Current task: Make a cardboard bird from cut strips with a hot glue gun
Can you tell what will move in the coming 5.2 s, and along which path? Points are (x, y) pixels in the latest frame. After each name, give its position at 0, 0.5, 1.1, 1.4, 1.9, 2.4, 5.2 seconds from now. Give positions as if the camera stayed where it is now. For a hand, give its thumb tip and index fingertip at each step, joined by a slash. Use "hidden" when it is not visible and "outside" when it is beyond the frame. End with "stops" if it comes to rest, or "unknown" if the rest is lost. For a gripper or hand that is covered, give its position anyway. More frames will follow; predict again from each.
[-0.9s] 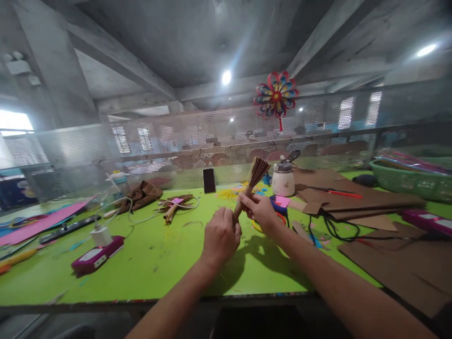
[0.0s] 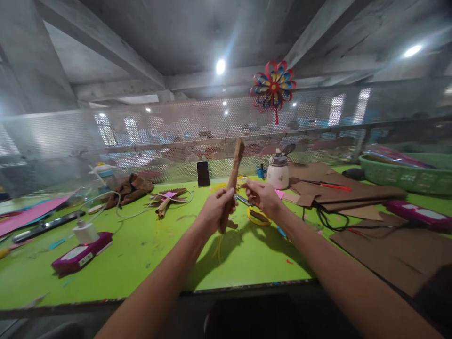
rolled cardboard bird body with fringed end: (231, 186) (215, 186) (213, 187) (217, 188) (218, 190) (219, 191) (210, 185)
yellow-handled scissors: (254, 215) (254, 215) (254, 215) (253, 213) (254, 211) (258, 201) (282, 195)
left hand: (234, 190)/(234, 194) (218, 188)/(220, 191) (212, 187)/(220, 191) (217, 188)/(224, 193) (218, 190)/(225, 195) (219, 191)/(224, 197) (210, 187)/(212, 190)
right hand: (248, 182)/(245, 190) (249, 181)/(251, 186) (258, 213)/(260, 207) (264, 221)/(257, 203) (260, 216)/(258, 203) (256, 206)/(256, 191) (281, 190)/(281, 186)

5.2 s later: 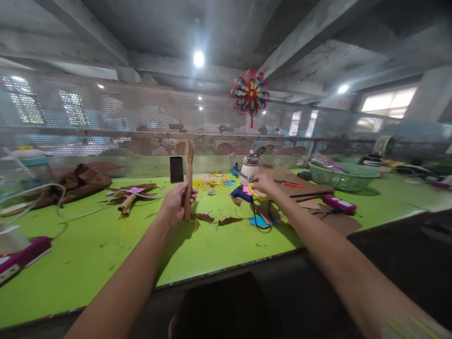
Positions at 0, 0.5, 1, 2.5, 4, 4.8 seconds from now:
rolled cardboard bird body with fringed end: (189, 181) (190, 184) (192, 185) (204, 198) (230, 206) (214, 192)
feather-cut cardboard wing: (230, 221) (230, 221) (230, 221) (230, 221) (237, 225) (221, 204)
yellow-handled scissors: (255, 191) (271, 194) (285, 197) stops
left hand: (188, 184)/(191, 186) (191, 185)/(192, 188) (191, 187)/(193, 190) (203, 196)/(206, 200) (229, 210)/(228, 212) (215, 196)/(212, 200)

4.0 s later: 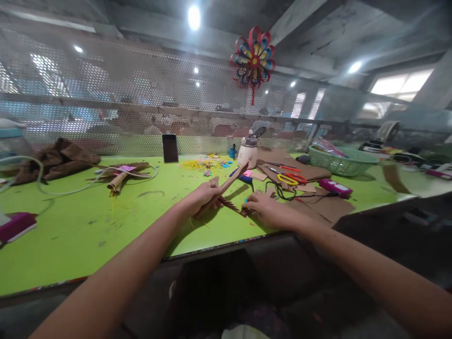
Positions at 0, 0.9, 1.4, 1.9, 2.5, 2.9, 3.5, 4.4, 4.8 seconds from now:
rolled cardboard bird body with fringed end: (225, 186) (208, 172) (204, 171) (201, 171) (197, 175) (198, 174) (194, 170) (190, 169) (191, 167)
feather-cut cardboard wing: (232, 206) (215, 185) (207, 186) (205, 186) (203, 193) (205, 192) (203, 189) (200, 189) (198, 189)
blue hot glue gun: (244, 178) (244, 178) (244, 178) (244, 178) (244, 178) (233, 175) (234, 164) (212, 159) (211, 159)
left hand: (224, 191)/(223, 193) (209, 176)/(206, 180) (206, 174)/(202, 178) (203, 174)/(203, 175) (199, 174)/(198, 178) (197, 174)/(202, 180) (196, 174)/(197, 174) (193, 173)/(193, 173) (194, 174)/(192, 172)
right hand: (254, 212)/(245, 212) (212, 181)/(218, 183) (206, 181)/(207, 184) unknown

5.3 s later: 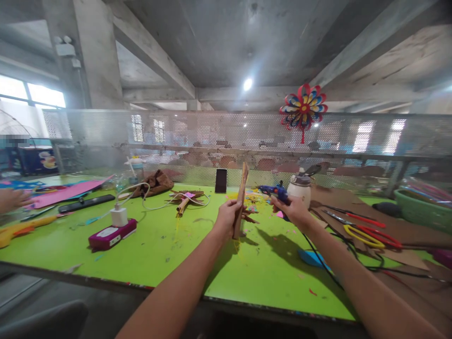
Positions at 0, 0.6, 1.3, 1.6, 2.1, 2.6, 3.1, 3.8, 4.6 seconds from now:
blue hot glue gun: (277, 192) (292, 184) (273, 197) (273, 197) (273, 197) (273, 198) (272, 198) (271, 198) (280, 223)
right hand: (272, 200)/(272, 205) (282, 191)/(277, 197) (270, 203)/(269, 215) (270, 202)/(271, 216) (270, 202)/(272, 217) (269, 202)/(273, 217) (269, 203)/(274, 218) (269, 204)/(276, 218) (276, 216)/(275, 214)

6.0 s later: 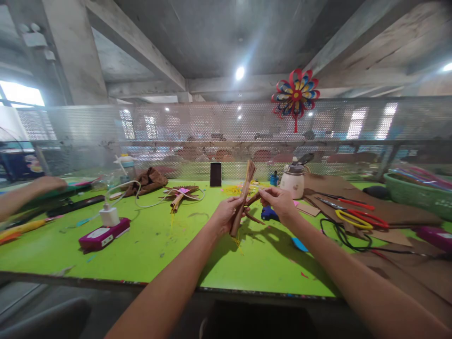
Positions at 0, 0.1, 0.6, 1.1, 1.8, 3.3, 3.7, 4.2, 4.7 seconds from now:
left hand: (244, 199)/(246, 200) (244, 199)/(246, 200) (247, 203)/(247, 203) (248, 206)/(247, 203) (250, 207)/(246, 203) (250, 203)/(244, 200) (253, 206)/(247, 200) (253, 208)/(250, 201) (255, 209)/(251, 201)
right hand: (260, 191)/(261, 196) (259, 190)/(260, 196) (261, 190)/(265, 199) (258, 194)/(257, 198) (252, 202)/(253, 200) unknown

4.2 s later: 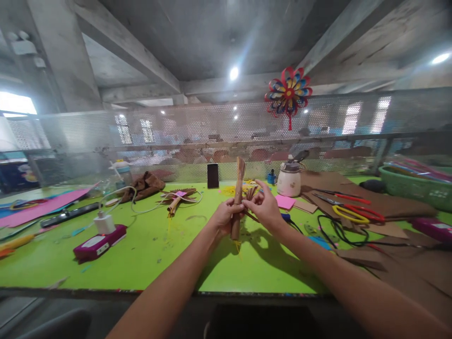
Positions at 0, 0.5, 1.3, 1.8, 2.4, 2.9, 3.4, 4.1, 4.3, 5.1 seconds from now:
rolled cardboard bird body with fringed end: (238, 199) (240, 195) (242, 201) (247, 205) stops
feather-cut cardboard wing: (251, 194) (253, 195) (258, 192) stops
feather-cut cardboard wing: (251, 216) (250, 219) (254, 226) (253, 229) stops
left hand: (249, 209)/(246, 202) (251, 210)/(247, 202) (253, 212)/(251, 208) (254, 214)/(254, 210) (255, 212)/(254, 213) (251, 209)/(253, 208) stops
right hand: (245, 201)/(255, 181) (248, 202)/(252, 187) (255, 195)/(257, 181) stops

